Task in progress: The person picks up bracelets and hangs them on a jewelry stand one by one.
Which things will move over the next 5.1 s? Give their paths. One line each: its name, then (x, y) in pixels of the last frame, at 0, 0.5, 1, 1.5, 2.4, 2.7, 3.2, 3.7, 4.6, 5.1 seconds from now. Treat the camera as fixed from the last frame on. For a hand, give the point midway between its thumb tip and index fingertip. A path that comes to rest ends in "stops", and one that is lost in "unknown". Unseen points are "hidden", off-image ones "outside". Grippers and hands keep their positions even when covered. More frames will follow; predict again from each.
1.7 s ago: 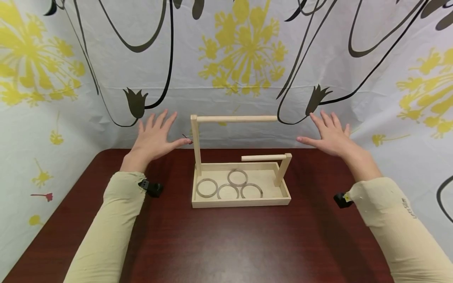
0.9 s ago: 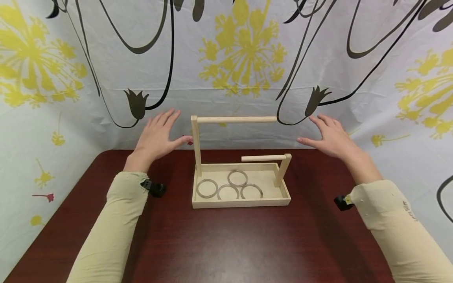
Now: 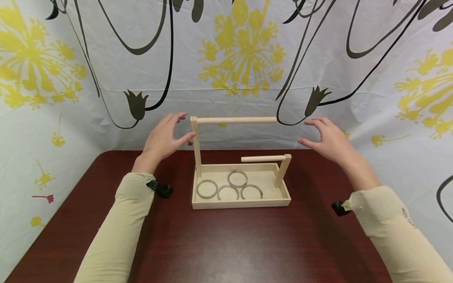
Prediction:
right hand: (306, 131) (300, 135) (291, 138) (281, 142) (267, 149) (259, 151) (244, 158) (231, 164) (214, 175) (211, 177)

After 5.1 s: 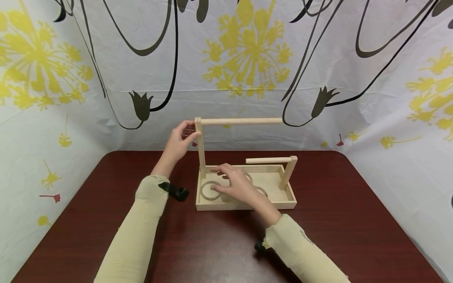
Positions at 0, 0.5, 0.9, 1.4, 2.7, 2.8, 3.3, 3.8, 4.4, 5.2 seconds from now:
right hand: (215, 179) (214, 179) (213, 180) (211, 184) (210, 190) (210, 190) (210, 191) (211, 190) (210, 186) (210, 183)

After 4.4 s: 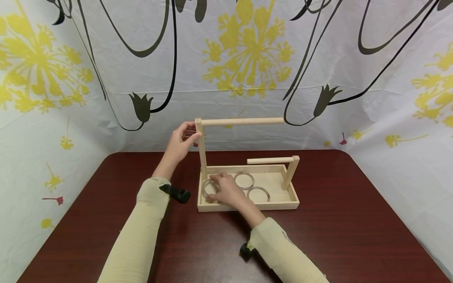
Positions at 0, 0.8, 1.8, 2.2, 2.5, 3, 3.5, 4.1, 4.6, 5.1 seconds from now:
translucent pink bangle bracelet: (211, 189) (212, 184) (212, 177) (212, 175) (213, 173) (215, 169) (217, 164) (225, 158) (236, 154) (244, 153)
right hand: (211, 187) (212, 184) (213, 178) (212, 175) (213, 172) (215, 168) (219, 164) (228, 158) (238, 154) (247, 152)

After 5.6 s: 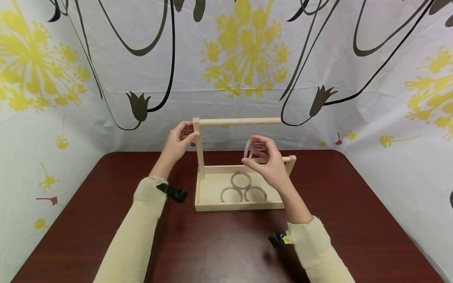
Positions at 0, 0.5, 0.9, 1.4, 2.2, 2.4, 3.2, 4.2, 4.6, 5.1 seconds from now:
translucent pink bangle bracelet: (248, 149) (254, 147) (259, 145) (265, 142) (282, 129) (283, 128) (276, 125) (269, 126) (265, 126) (258, 127)
right hand: (252, 149) (258, 146) (263, 143) (269, 140) (288, 126) (287, 125) (282, 119) (272, 121) (268, 122) (263, 124)

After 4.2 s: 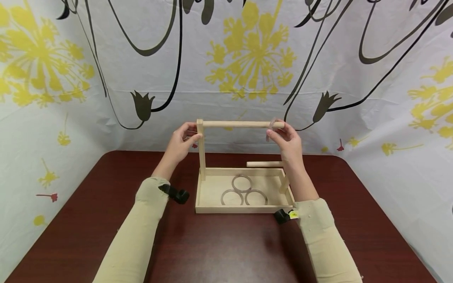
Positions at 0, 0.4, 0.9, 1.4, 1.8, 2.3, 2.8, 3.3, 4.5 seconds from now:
translucent pink bangle bracelet: (273, 130) (269, 130) (262, 131) (256, 131) stops
right hand: (276, 125) (273, 126) (267, 127) (262, 129) (260, 130) (260, 130) (261, 131) (264, 131) (272, 137)

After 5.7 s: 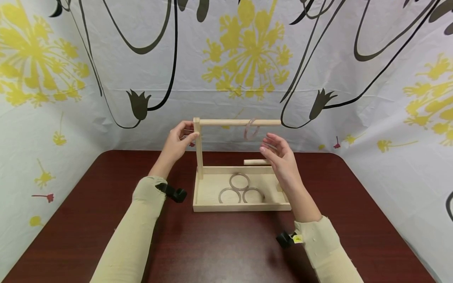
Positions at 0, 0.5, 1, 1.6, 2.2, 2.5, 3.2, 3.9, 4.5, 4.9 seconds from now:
translucent pink bangle bracelet: (229, 197) (229, 197) (229, 197) (229, 197) (229, 197) (229, 197) (229, 197) (229, 197) (221, 197) (220, 196)
right hand: (269, 142) (265, 146) (260, 152) (252, 158) (244, 169) (239, 178) (236, 187) (238, 190) (228, 194) (223, 195)

